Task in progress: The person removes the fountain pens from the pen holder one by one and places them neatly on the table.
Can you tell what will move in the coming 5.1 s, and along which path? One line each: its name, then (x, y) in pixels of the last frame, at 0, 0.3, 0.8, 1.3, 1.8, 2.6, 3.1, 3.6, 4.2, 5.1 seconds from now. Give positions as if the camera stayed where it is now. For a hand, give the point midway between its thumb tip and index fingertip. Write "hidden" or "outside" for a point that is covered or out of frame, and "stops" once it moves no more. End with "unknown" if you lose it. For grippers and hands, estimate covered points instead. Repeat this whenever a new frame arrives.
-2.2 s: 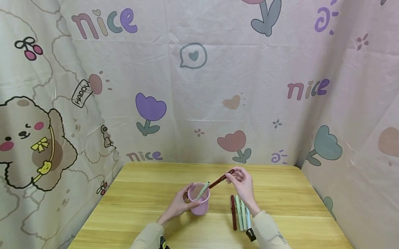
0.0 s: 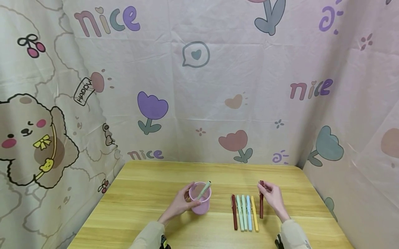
dark red fountain pen: (261, 199) (262, 202) (262, 206) (262, 208) (262, 210) (261, 212) stops
right hand: (257, 186) (257, 191) (257, 195) (258, 196) (256, 198) (255, 201) stops

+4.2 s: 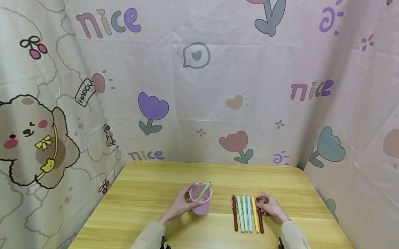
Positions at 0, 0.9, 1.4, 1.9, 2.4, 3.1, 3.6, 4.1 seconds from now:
right hand: (255, 204) (255, 204) (255, 204) (256, 203) (254, 195) (220, 187) (206, 186) (204, 187)

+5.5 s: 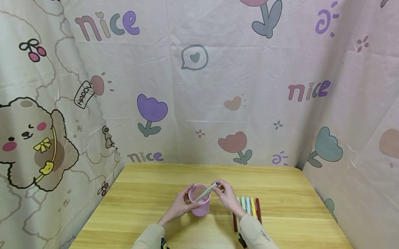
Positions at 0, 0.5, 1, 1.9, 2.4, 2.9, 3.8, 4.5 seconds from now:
pale green fountain pen: (205, 192) (208, 190) (214, 185) (238, 185) (252, 188) (260, 190) (268, 212) (267, 217)
right hand: (208, 189) (213, 186) (221, 184) (247, 184) (259, 186) (267, 191) (263, 200) (261, 205)

